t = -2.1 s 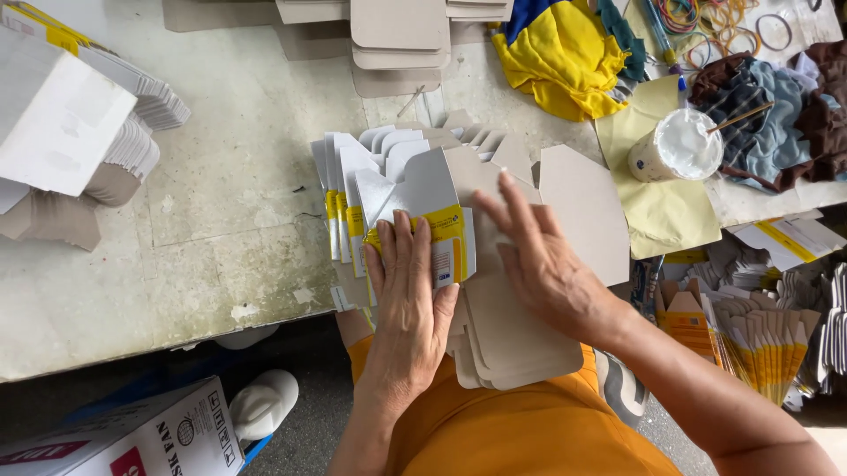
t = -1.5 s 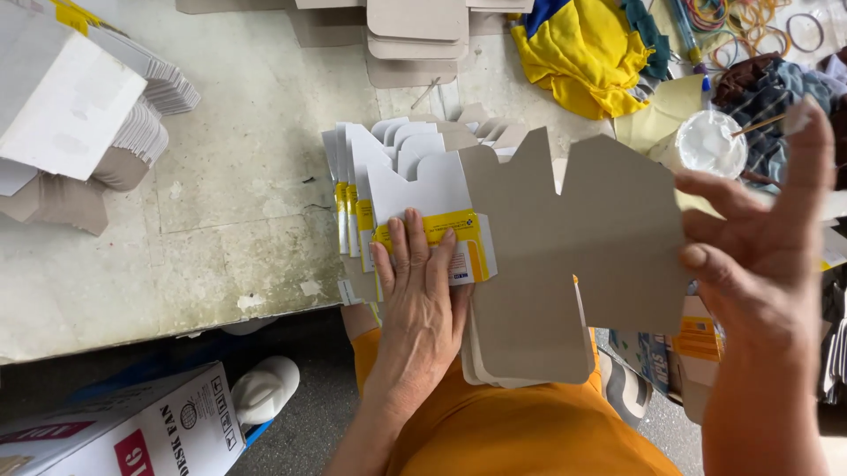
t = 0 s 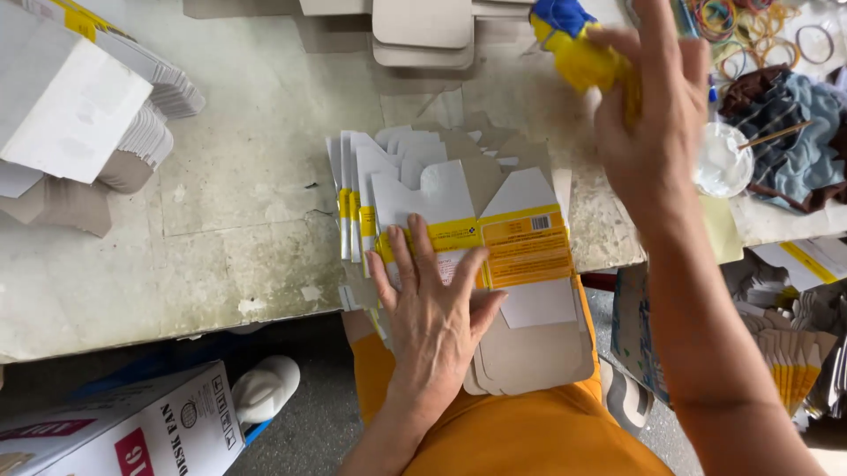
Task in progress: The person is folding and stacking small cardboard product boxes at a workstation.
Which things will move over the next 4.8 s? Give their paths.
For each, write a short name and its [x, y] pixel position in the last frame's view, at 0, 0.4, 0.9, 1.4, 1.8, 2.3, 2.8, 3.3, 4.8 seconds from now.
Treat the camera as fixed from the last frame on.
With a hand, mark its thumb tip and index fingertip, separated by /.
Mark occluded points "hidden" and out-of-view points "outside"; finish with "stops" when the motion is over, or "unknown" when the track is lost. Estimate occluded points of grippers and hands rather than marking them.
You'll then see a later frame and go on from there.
yellow and blue cloth bundle: [585, 50] [525, 172] [543, 145] [584, 134] stops
stack of folded yellow and white cartons: [443, 251] [443, 251] [443, 251] [468, 259] [453, 254] [454, 255] [558, 182] [482, 182] [440, 230]
yellow and white carton blank: [483, 258] [491, 275] [490, 272] [479, 275] [454, 276] [463, 278] hidden hidden hidden
left hand: [509, 294]/[478, 243] [508, 301]/[431, 229] [512, 310]/[435, 240] [439, 302]/[351, 259] [341, 290]/[323, 244] [402, 294]/[365, 242] [488, 405]/[381, 363] [199, 230]/outside [460, 301]/[355, 198]
right hand: [613, 97]/[638, 11] [499, 251]/[487, 169] [527, 211]/[512, 137] [517, 279]/[600, 190] [499, 275]/[571, 178] [504, 271]/[583, 180] [603, 229]/[676, 114] [597, 214]/outside [557, 279]/[636, 118]

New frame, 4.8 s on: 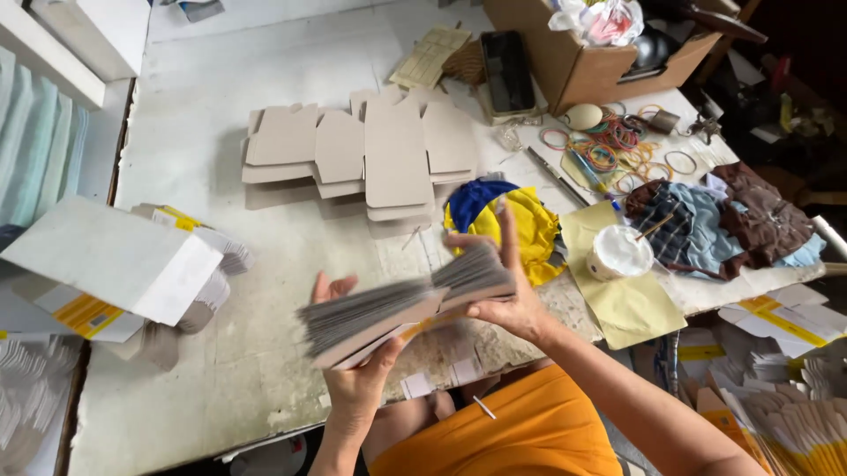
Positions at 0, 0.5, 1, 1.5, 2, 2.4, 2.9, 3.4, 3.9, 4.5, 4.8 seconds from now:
stack of folded yellow and white cartons: [410, 307] [392, 279] [239, 394] outside outside [115, 298] [129, 271] [114, 284] [98, 299] [103, 294] [101, 292]
white rectangular weight block: [116, 258] [116, 258] [116, 258] [135, 260] [115, 244] [138, 126] [132, 215] [158, 232] [156, 237] [153, 233] [133, 237]
left hand: [399, 335]/[326, 277] [367, 333]/[358, 314] [218, 454]/[197, 437] outside outside [27, 367]/[7, 369] [108, 282]/[92, 298] [100, 287]/[62, 317] [121, 292]/[75, 311] [129, 295]/[74, 301] [126, 302]/[70, 306]
right hand: [469, 311]/[508, 199] [451, 293]/[486, 193] [254, 325]/[247, 217] [113, 313]/[53, 212] [77, 268]/[68, 148] [75, 132]/[84, 46] [86, 243]/[68, 127] [124, 269]/[67, 173] [122, 280]/[50, 189] [93, 278]/[53, 177] [104, 290]/[39, 193]

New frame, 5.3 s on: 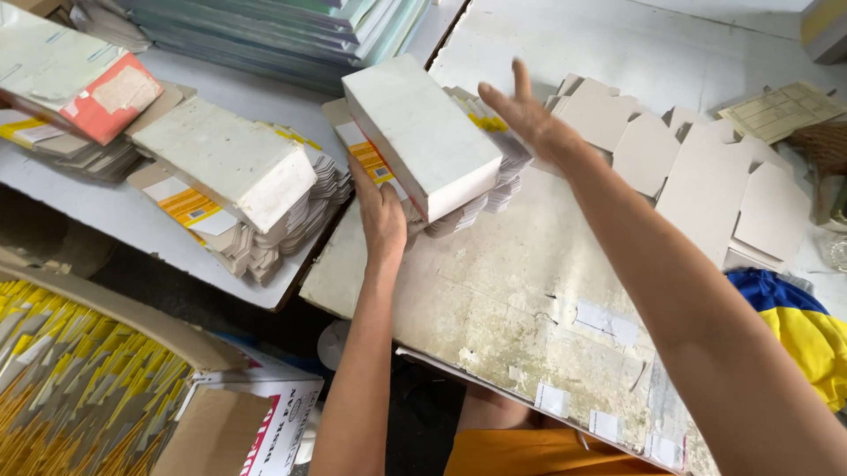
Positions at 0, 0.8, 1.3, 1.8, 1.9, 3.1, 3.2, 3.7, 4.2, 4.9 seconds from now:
left hand: [384, 181]/[353, 149] [396, 180]/[355, 148] [397, 183]/[354, 158] [440, 298]/[433, 252] [461, 304]/[458, 260] [597, 385]/[589, 323] [606, 393]/[589, 328] [618, 426]/[604, 354] [625, 432]/[624, 362] [630, 430]/[623, 364]
right hand: [473, 91]/[514, 55] [484, 130]/[518, 70] [519, 141]/[557, 74] [688, 249]/[704, 169] [713, 222]/[714, 171] [718, 443]/[793, 398] [711, 443]/[791, 398] [722, 445]/[800, 394] outside outside

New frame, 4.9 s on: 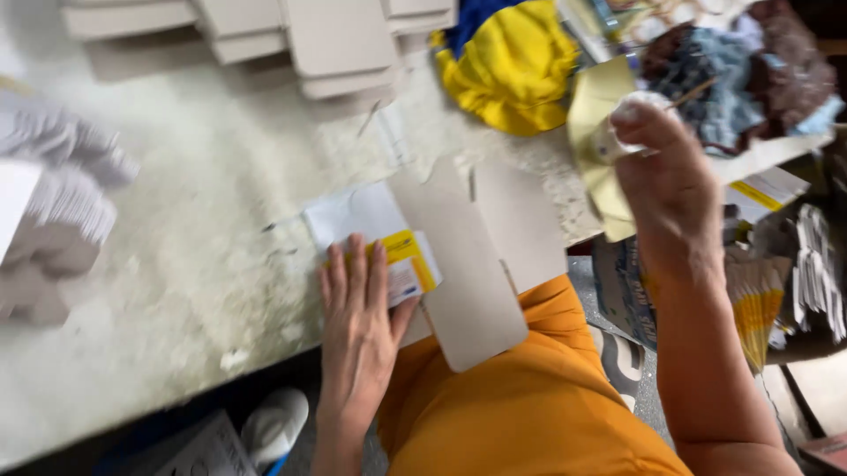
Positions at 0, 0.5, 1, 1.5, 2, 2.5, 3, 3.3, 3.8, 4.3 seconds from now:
yellow and white carton blank: [447, 258] [439, 261] [438, 263] [440, 261] [441, 259] [435, 250] [402, 247] stops
left hand: [413, 296]/[368, 245] [421, 300]/[373, 247] [421, 301]/[374, 248] [421, 301]/[374, 248] [419, 301]/[373, 247] [400, 287]/[366, 236] [382, 280]/[360, 228] [387, 286]/[400, 246] [397, 283]/[398, 242] [397, 288]/[404, 247]
right hand: [618, 172]/[622, 131] [443, 253]/[426, 235] [441, 242]/[422, 228] [444, 245]/[420, 235] [537, 264]/[529, 250] [522, 243]/[575, 141] [439, 236]/[411, 188] [410, 206]/[366, 126] [419, 232]/[423, 147] [416, 226]/[398, 171]

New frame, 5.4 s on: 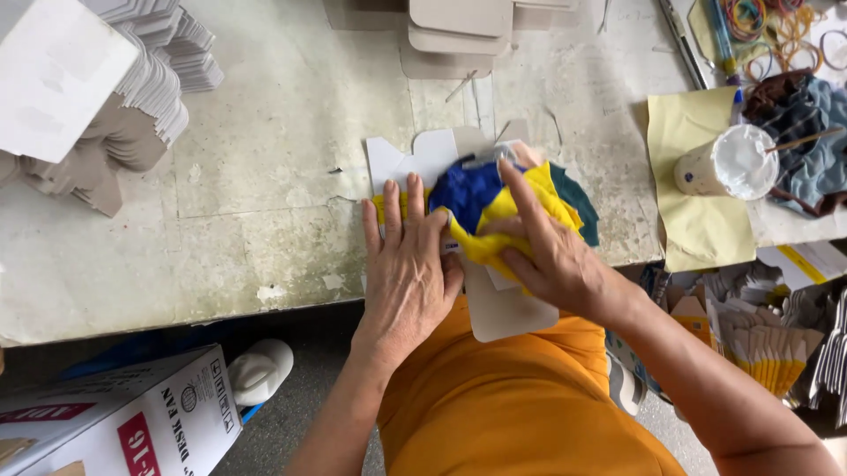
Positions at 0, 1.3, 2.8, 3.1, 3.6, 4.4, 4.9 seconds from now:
yellow and blue cloth bundle: [510, 212] [596, 49] stops
yellow and white carton blank: [483, 271] [462, 219] hidden hidden hidden hidden hidden
left hand: [452, 257]/[442, 205] [444, 249]/[466, 211] [463, 263]/[428, 201] [464, 264]/[429, 200] [463, 263]/[428, 200] [462, 267]/[430, 203] [459, 272]/[431, 207]
right hand: [501, 252]/[510, 163] [607, 53]/[617, 49] [508, 222]/[537, 142] [504, 199]/[483, 187] [518, 231]/[493, 225] [610, 208]/[673, 127] [611, 187]/[650, 109]

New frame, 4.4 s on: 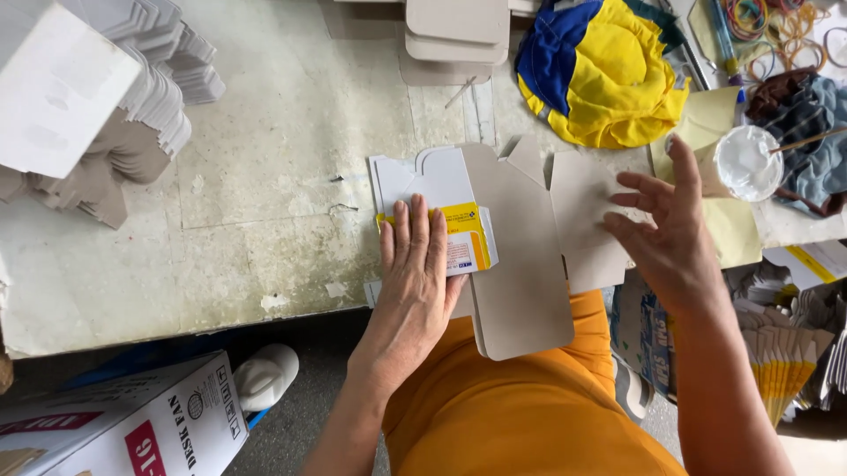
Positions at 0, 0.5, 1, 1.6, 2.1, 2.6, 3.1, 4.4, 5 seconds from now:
yellow and white carton blank: [503, 241] [504, 245] [500, 243] [475, 236] [481, 243] [474, 242] [477, 239] hidden hidden
left hand: [465, 277]/[434, 212] [462, 281]/[435, 217] [463, 281]/[436, 220] [459, 280]/[456, 216] [462, 282]/[485, 247] [452, 273]/[483, 246] [457, 268]/[482, 229] [461, 285]/[457, 271] [402, 284]/[402, 274]
right hand: [614, 219]/[677, 140] [615, 198]/[654, 122] [587, 203]/[659, 120] [512, 232]/[498, 179] unknown

